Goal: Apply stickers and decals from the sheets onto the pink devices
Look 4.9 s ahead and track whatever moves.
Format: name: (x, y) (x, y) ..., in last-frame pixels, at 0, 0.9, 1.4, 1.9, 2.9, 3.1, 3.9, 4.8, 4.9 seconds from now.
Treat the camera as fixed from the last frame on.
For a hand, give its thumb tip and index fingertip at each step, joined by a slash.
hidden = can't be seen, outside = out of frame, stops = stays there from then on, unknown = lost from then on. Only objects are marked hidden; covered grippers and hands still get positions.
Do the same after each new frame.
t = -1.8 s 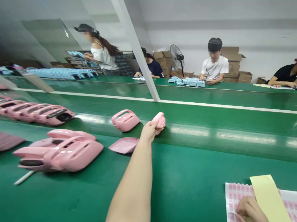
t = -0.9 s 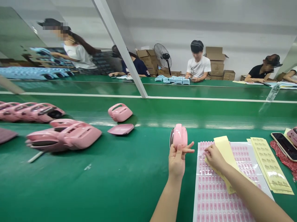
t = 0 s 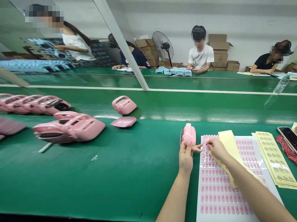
mostly empty yellow decal sheet: (232, 154) (232, 154) (234, 158) (228, 159) (228, 158) (228, 158) (228, 158) (224, 158) (224, 159)
yellow decal sheet with printed labels: hidden (223, 166) (222, 163) (217, 158) (217, 157) (217, 157) (216, 157) stops
left hand: (191, 142)/(191, 143) (188, 140)/(190, 141) (199, 151)/(199, 148) (202, 151)/(201, 148) (203, 151)/(201, 150) (203, 151)/(201, 149) (200, 149)/(201, 150) (199, 154)/(199, 156) (199, 153)/(196, 156)
right hand: (209, 145)/(205, 147) (206, 148)/(203, 147) (209, 141)/(207, 141) (212, 136)/(209, 137) (212, 135)/(209, 137) (212, 135)/(209, 137) (211, 135)/(209, 137) (211, 136)/(207, 136) (210, 136)/(207, 136)

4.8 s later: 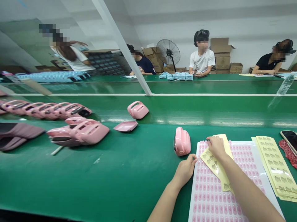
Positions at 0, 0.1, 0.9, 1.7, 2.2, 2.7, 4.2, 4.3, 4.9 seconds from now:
pink device with handle: (182, 142) (182, 142) (182, 142) (182, 142) (182, 142) (182, 142) (222, 170) (222, 169) (224, 168)
mostly empty yellow decal sheet: (225, 164) (224, 164) (233, 197) (237, 201) (228, 181) hidden (233, 194) stops
yellow decal sheet with printed labels: (212, 163) (212, 163) (213, 171) (215, 166) (206, 155) hidden (203, 151) stops
small clear decal: hidden hidden hidden hidden hidden (163, 142) (238, 163) (235, 164) (232, 166)
left hand: (195, 159)/(195, 161) (194, 158)/(192, 162) (195, 162)/(193, 165) (235, 219)/(240, 216) (240, 219)/(240, 189) unknown
right hand: (209, 141)/(205, 140) (208, 140)/(205, 140) (199, 164)/(202, 160) (209, 149)/(207, 148) (208, 150)/(209, 148) (163, 140)/(166, 140) (241, 166)/(241, 161) (237, 169)/(238, 163) (234, 171)/(235, 169)

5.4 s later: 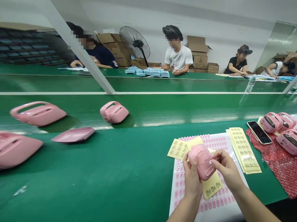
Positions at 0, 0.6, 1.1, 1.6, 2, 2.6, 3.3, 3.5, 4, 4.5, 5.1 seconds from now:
left hand: (195, 153)/(191, 151) (201, 158)/(193, 149) (195, 158)/(191, 148) (197, 158)/(192, 149) (197, 159)/(192, 149) (195, 152)/(193, 147) stops
right hand: (211, 160)/(213, 159) (213, 153)/(215, 151) (212, 152)/(214, 150) (212, 153)/(213, 151) (211, 152)/(213, 150) (213, 152)/(214, 150) (209, 159)/(209, 156) (210, 160)/(210, 157) (210, 160)/(210, 158) (209, 162)/(208, 159) (217, 152)/(217, 149)

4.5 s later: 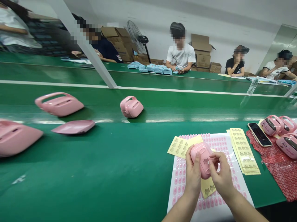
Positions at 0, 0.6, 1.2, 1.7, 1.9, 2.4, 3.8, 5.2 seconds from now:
pink device with handle: (202, 160) (199, 159) (180, 156) (183, 158) (185, 159) (186, 156) (183, 157) (203, 174)
left hand: (196, 151)/(194, 146) (196, 151)/(191, 145) (165, 153)/(178, 143) (169, 152)/(185, 143) (172, 153)/(187, 145) (170, 155)/(184, 144) (173, 159)/(184, 148) (199, 190)/(195, 161)
right hand: (210, 161)/(209, 158) (217, 152)/(217, 149) (211, 161)/(209, 162) (222, 178)/(218, 180) (216, 159)/(212, 156) (208, 134)/(207, 135) (195, 156)/(191, 155) (209, 163)/(200, 162)

